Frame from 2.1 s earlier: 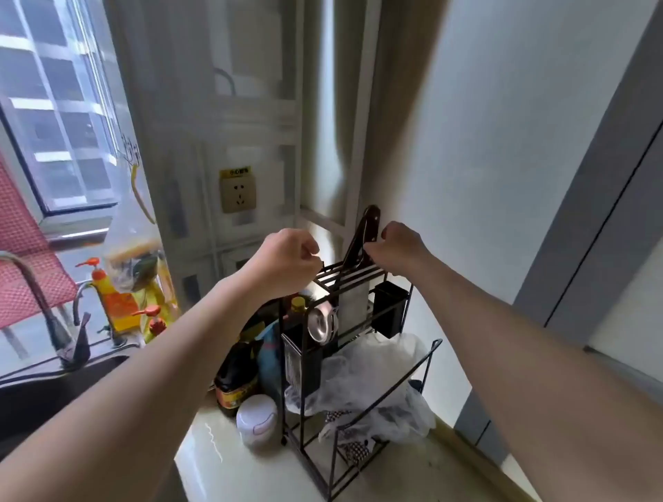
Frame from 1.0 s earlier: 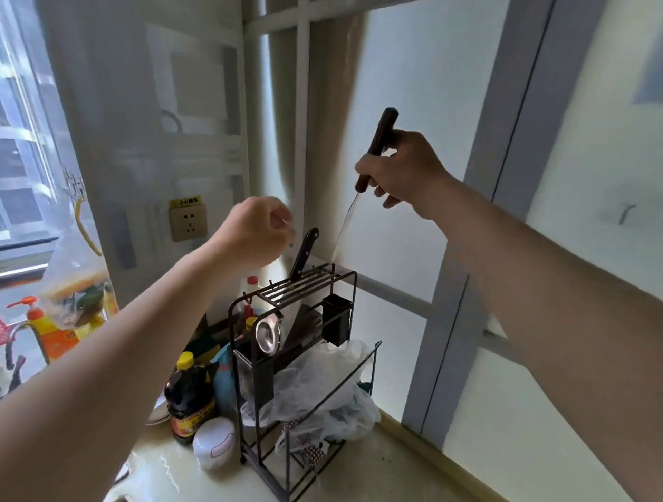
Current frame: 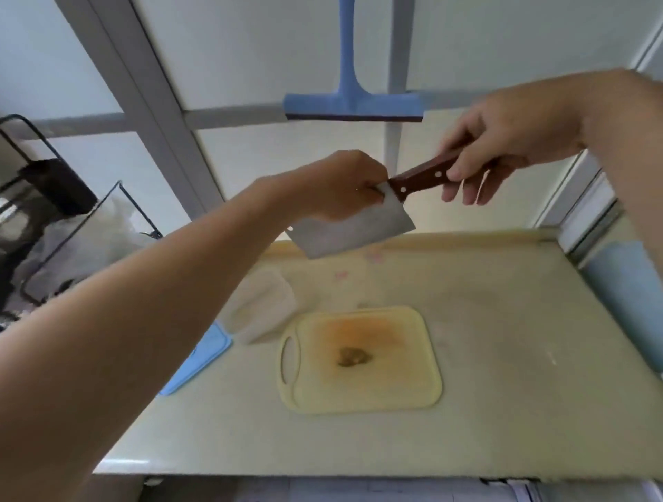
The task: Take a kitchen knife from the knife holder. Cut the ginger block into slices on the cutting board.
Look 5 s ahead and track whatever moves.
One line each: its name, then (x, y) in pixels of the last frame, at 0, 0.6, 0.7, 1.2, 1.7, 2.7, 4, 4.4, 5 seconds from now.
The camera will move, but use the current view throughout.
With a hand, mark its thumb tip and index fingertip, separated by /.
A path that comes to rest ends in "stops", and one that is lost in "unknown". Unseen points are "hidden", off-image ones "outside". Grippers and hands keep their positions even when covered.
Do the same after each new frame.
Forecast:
cleaver with brown wooden handle: (378, 207) (381, 326) (385, 324) (374, 341) (365, 343) (367, 353) (368, 348) (357, 337) (382, 331)
left hand: (374, 189)/(376, 198) (376, 314)/(376, 305) (357, 323)/(355, 317) (339, 352)/(348, 347) (344, 355)/(351, 350) (343, 354)/(348, 349) (341, 354)/(346, 349) (340, 353)/(342, 349) (339, 357)/(341, 350)
right hand: (450, 180)/(435, 182) (385, 331)/(390, 341) (395, 333)/(398, 341) (386, 350)/(395, 361) (375, 356)/(367, 343) (378, 367)/(359, 328) (381, 360)/(357, 325) (364, 341)/(336, 311) (392, 339)/(367, 303)

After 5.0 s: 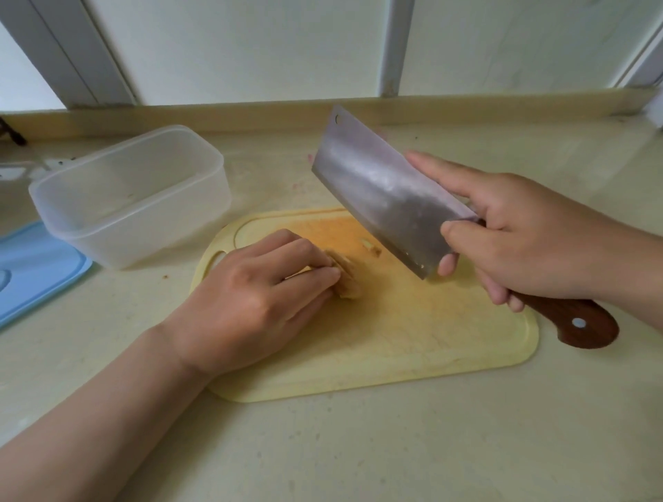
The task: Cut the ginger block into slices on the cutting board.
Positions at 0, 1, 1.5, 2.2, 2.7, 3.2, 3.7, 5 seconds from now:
cleaver with brown wooden handle: (420, 215) (362, 220) (388, 193) (470, 236) (465, 242) (467, 243) (475, 250) (454, 242)
ginger block: (344, 278) (330, 267) (322, 260) (361, 251) (361, 251) (361, 251) (381, 265) (374, 259)
left hand: (324, 278)/(328, 266) (309, 269)/(311, 253) (310, 267)/(309, 245) (299, 242)/(314, 220) (291, 246)/(299, 246) (316, 237)/(322, 219) (369, 279)/(384, 267) (354, 271)/(370, 252)
right hand: (443, 226)/(392, 140) (383, 228)/(343, 147) (413, 197)/(377, 115) (507, 245)/(465, 148) (498, 251)/(461, 156) (502, 252)/(468, 164) (504, 259)/(462, 168) (479, 254)/(435, 152)

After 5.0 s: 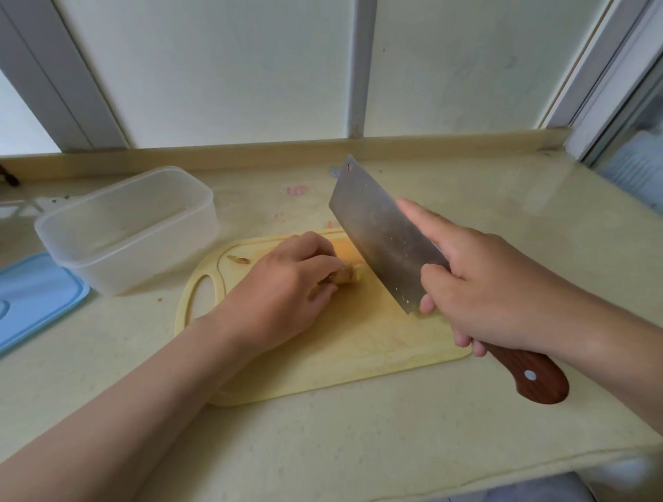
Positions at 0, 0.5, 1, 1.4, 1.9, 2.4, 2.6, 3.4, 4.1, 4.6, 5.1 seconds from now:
cleaver with brown wooden handle: (406, 255) (389, 264) (383, 261) (383, 263) (371, 265) (385, 260) (384, 259) (384, 259) (387, 259) (387, 258) (365, 256)
right hand: (426, 263)/(386, 185) (408, 273)/(370, 201) (402, 284)/(372, 200) (408, 299)/(382, 206) (390, 272)/(344, 206) (407, 296)/(381, 208) (409, 297)/(380, 206) (410, 298)/(384, 210) (409, 276)/(370, 200) (412, 286)/(387, 200) (387, 261)/(338, 195)

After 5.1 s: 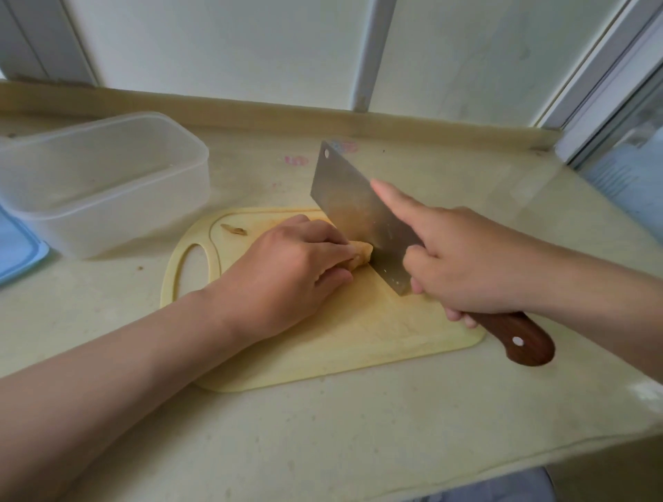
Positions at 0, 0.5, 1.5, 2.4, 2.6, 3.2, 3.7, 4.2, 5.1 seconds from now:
cleaver with brown wooden handle: (385, 236) (401, 244) (406, 227) (385, 234) (392, 240) (410, 231) (409, 235) (374, 224) (407, 235)
right hand: (408, 242)/(362, 166) (426, 263)/(412, 255) (420, 247)/(440, 270) (398, 239)/(388, 246) (408, 256)/(394, 253) (421, 231)/(429, 247) (418, 234)/(426, 252) (384, 231)/(398, 248) (417, 258)/(426, 279)

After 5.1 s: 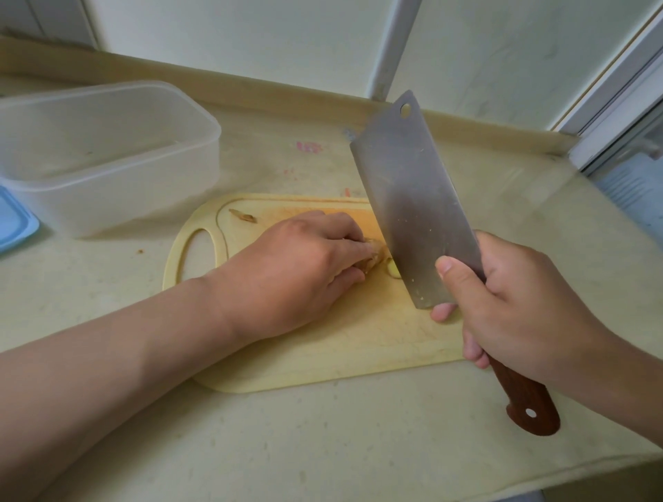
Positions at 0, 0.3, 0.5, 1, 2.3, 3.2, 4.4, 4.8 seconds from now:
cleaver with brown wooden handle: (431, 234) (431, 233) (428, 231) (409, 214) (431, 236) (418, 218) (425, 233) (397, 228)
left hand: (355, 271)/(367, 253) (356, 271)/(367, 255) (355, 272)/(366, 258) (353, 272)/(365, 254) (353, 273)/(362, 261) (352, 272)/(359, 259) stops
right hand: (442, 259)/(448, 282) (440, 256)/(446, 283) (434, 244)/(441, 266) (422, 233)/(422, 258) (437, 252)/(445, 275) (428, 242)/(427, 263) (434, 256)/(438, 280) (407, 233)/(413, 249)

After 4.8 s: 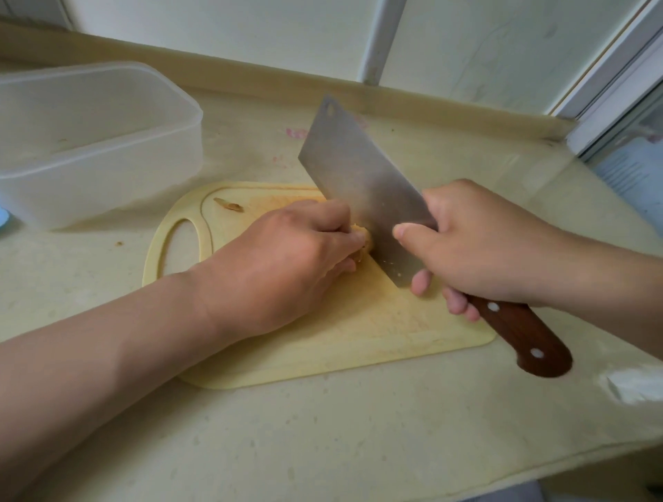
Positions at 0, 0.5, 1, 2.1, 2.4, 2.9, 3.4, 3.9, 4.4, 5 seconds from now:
cleaver with brown wooden handle: (390, 215) (382, 210) (363, 188) (423, 226) (427, 228) (422, 224) (422, 223) (424, 229) (389, 217) (401, 203)
left hand: (344, 256)/(346, 248) (351, 257)/(361, 240) (347, 257)/(355, 238) (341, 255)/(343, 243) (341, 255)/(343, 244) (341, 256)/(339, 248) (343, 254)/(337, 249) (344, 254)/(336, 255) (348, 248)/(336, 250) (340, 252)/(337, 245)
right hand: (400, 221)/(406, 237) (394, 214)/(405, 234) (382, 200)/(391, 223) (429, 265)/(435, 287) (432, 264)/(439, 297) (429, 258)/(452, 304) (433, 259)/(454, 309) (432, 260)/(459, 309) (396, 236)/(433, 283) (411, 241)/(431, 287)

